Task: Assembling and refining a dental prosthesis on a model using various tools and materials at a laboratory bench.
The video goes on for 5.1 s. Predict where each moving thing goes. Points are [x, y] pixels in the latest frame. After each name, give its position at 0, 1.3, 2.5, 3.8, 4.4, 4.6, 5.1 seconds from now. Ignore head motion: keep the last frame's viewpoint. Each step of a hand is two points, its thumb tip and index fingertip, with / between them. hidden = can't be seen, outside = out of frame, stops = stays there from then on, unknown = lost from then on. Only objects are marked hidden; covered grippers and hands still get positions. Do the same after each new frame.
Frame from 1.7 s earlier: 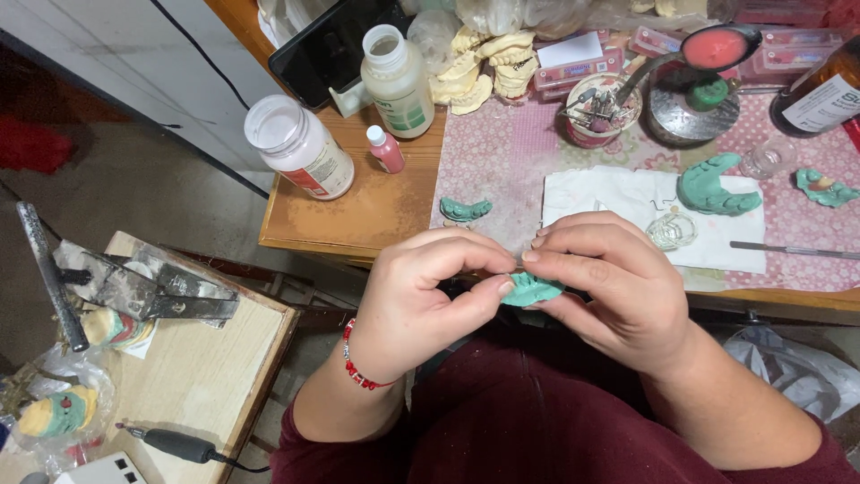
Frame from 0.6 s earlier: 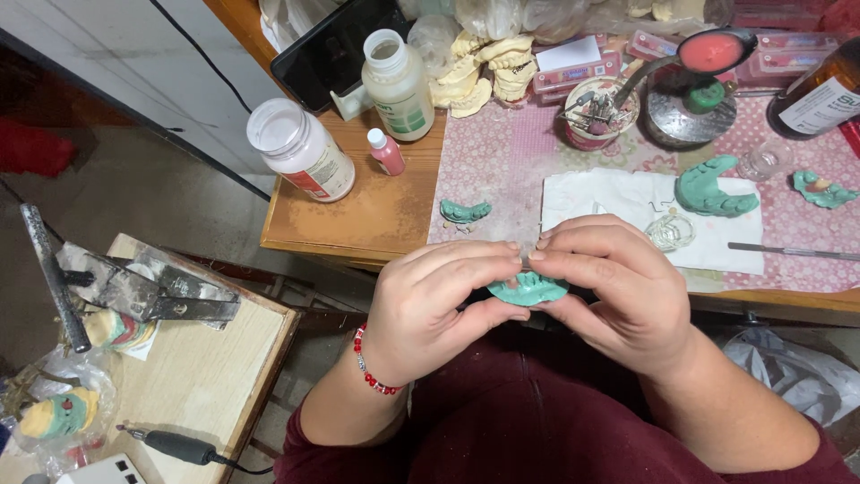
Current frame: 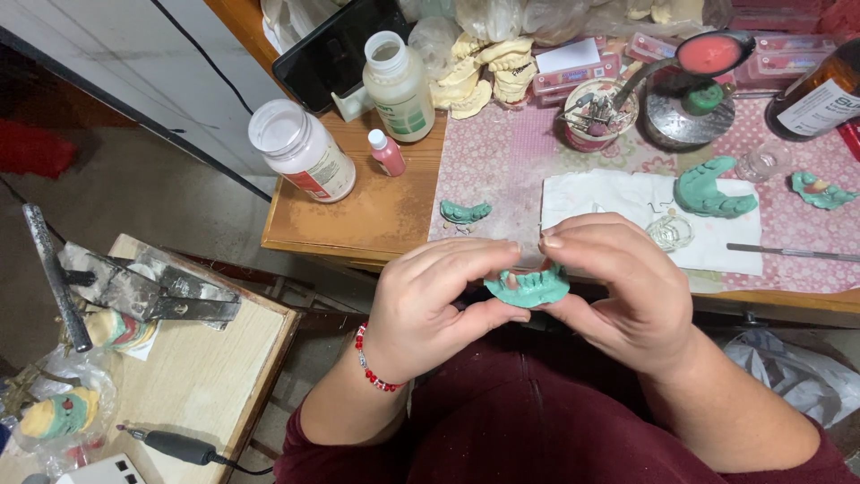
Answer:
green dental model with pink partial denture: [527, 285] [525, 275] [480, 160] [472, 145] stops
left hand: [527, 319]/[514, 256] [521, 311]/[501, 244] [453, 274]/[428, 218] [570, 230]/[561, 234] [594, 209]/[577, 220] [603, 208]/[577, 222] [627, 239]/[581, 243]
right hand: [540, 298]/[553, 246] [545, 295]/[600, 219] [492, 168]/[484, 147] [759, 208]/[787, 227] [777, 218]/[803, 233] [778, 217]/[802, 233] [769, 223]/[793, 235]

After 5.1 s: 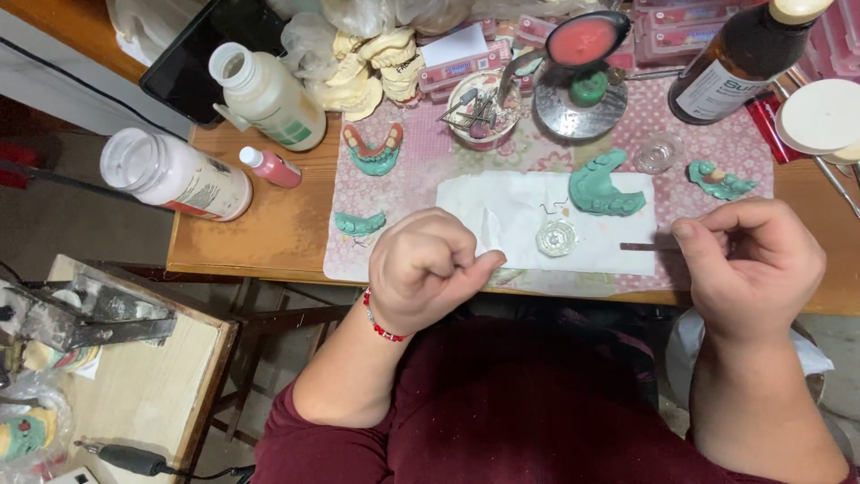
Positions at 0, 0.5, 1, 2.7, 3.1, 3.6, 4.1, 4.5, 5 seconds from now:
translucent bottle with green label: [270, 100] [270, 100] [270, 100] [270, 100] [273, 79] [178, 104] [258, 159] [431, 197] [459, 203]
metal dental spatula: [712, 247] [712, 247] [712, 247] [712, 247] [711, 241] [713, 233] [800, 325] [623, 253] [590, 228]
left hand: [500, 258]/[443, 269] [501, 266]/[455, 291] [507, 277]/[483, 288] [224, 156]/[128, 104] [314, 101]/[232, 80] [273, 122]/[129, 72] [332, 186]/[227, 109] [452, 230]/[416, 147] [457, 225]/[446, 171]
right hand: [683, 215]/[707, 227] [681, 215]/[706, 227] [680, 215]/[706, 228] [764, 216]/[764, 219] [752, 258]/[720, 230] [723, 267]/[726, 253] [752, 278]/[736, 264] [559, 262]/[606, 239] [535, 254]/[577, 241]

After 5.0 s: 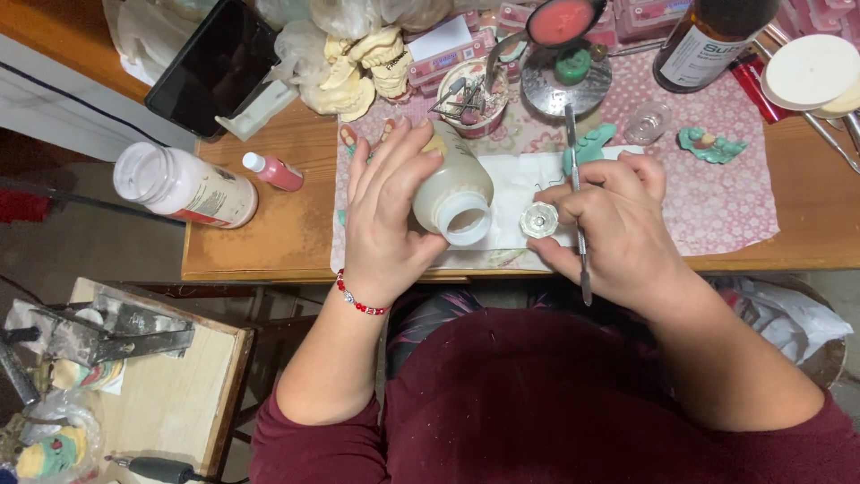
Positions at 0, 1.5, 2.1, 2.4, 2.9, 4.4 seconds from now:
translucent bottle with green label: [450, 191] [498, 178] [499, 179] [498, 180] [502, 179] [507, 177]
small faceted glass mixing cup: [539, 221] [550, 217] hidden hidden hidden [562, 213]
left hand: [452, 214]/[435, 161] [504, 178]/[526, 179] [510, 184]/[531, 181] [510, 184]/[532, 180] [514, 186]/[537, 182] [512, 180]/[536, 173]

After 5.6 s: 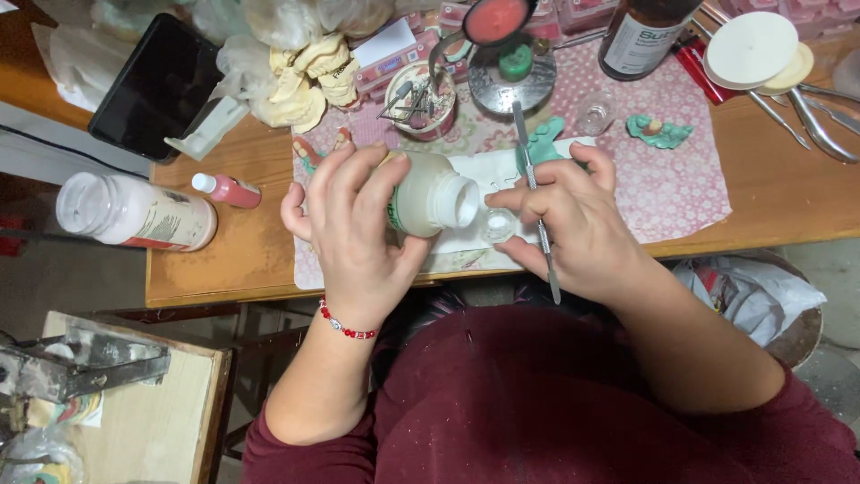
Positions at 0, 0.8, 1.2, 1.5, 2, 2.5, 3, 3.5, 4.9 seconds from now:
translucent bottle with green label: [417, 194] [375, 208] [373, 212] [377, 211] [396, 220] [443, 200] [438, 187] [437, 184] [221, 117]
metal dental spatula: [537, 203] [548, 198] [698, 180] [719, 199] [601, 259] [537, 206] [532, 200] [530, 200] [565, 202]
left hand: [427, 219]/[406, 164] [402, 240]/[345, 174] [402, 232]/[338, 183] [399, 231]/[345, 183] [381, 249]/[367, 193] [431, 213]/[452, 174] [468, 188]/[485, 184] [457, 184]/[478, 179] [248, 134]/[170, 74]
right hand: [497, 238]/[530, 220] [498, 254]/[547, 208] [652, 185]/[693, 185] [675, 222]/[705, 219] [566, 281]/[580, 268] [487, 249]/[523, 209] [489, 239]/[521, 196] [491, 241]/[521, 196] [513, 250]/[562, 210]

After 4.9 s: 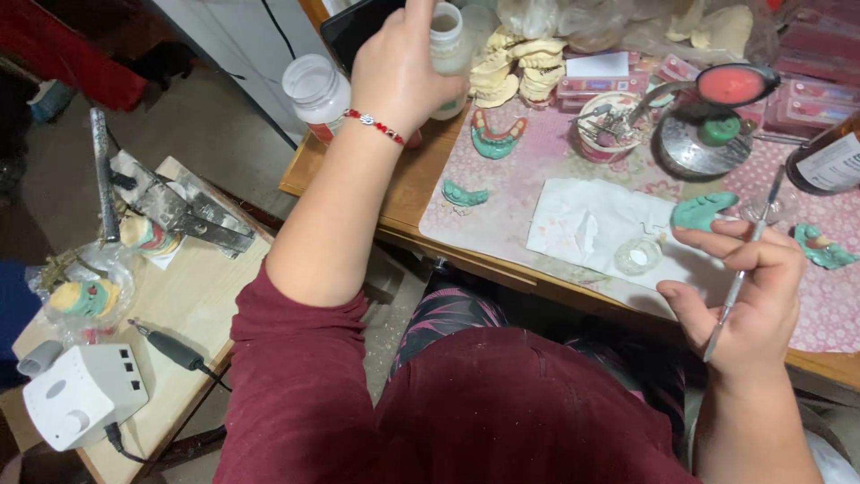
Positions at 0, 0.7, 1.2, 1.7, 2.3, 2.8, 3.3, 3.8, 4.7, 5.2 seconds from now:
metal dental spatula: [744, 263] [743, 264] [759, 202] [730, 235] [667, 306] [718, 305] [761, 315] [777, 315] [699, 346] [693, 337]
jar of pale pink powder with red label: [320, 98] [320, 98] [334, 101] [430, 199] [539, 270] [563, 270] [572, 264] [553, 262] [566, 265] [575, 277]
left hand: [458, 84]/[437, 8] [433, 78]/[374, 13] [366, 123]/[294, 78] [447, 242]/[396, 159] [549, 284]/[537, 223] [574, 290]/[565, 219] [575, 297]/[575, 215] [567, 293]/[556, 214] [569, 298]/[568, 218] [571, 294]/[579, 230]
right hand: [661, 285]/[734, 269] [668, 282]/[734, 270] [785, 285]/[777, 309] unknown

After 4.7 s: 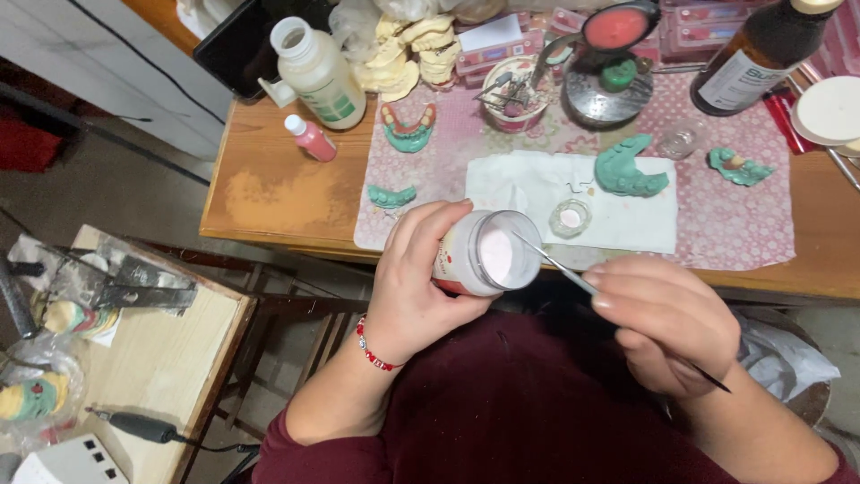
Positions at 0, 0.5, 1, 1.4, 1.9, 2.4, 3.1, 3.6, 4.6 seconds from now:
metal dental spatula: [615, 307] [615, 297] [632, 297] [699, 268] [686, 296] [647, 282] [691, 221] [683, 225] [705, 215]
jar of pale pink powder with red label: [484, 253] [493, 264] [490, 259] [474, 255] [483, 259] [474, 257] [223, 125] stops
small pink bottle with white cap: [310, 138] [310, 138] [310, 138] [310, 138] [310, 138] [310, 138] [310, 138] [311, 140] [533, 353]
left hand: [495, 284]/[469, 209] [495, 280]/[481, 219] [492, 282]/[477, 214] [492, 289]/[464, 210] [501, 294]/[474, 212] [484, 305]/[446, 216] [257, 135]/[184, 108] [291, 131]/[283, 106] [527, 357]/[499, 338]
right hand: [637, 343]/[607, 303] [589, 301]/[569, 287] [624, 301]/[598, 289] [704, 274]/[679, 263] [673, 324]/[655, 291] [665, 323]/[640, 285] [718, 237]/[708, 222] [714, 226]/[703, 217] [534, 369]/[524, 362]

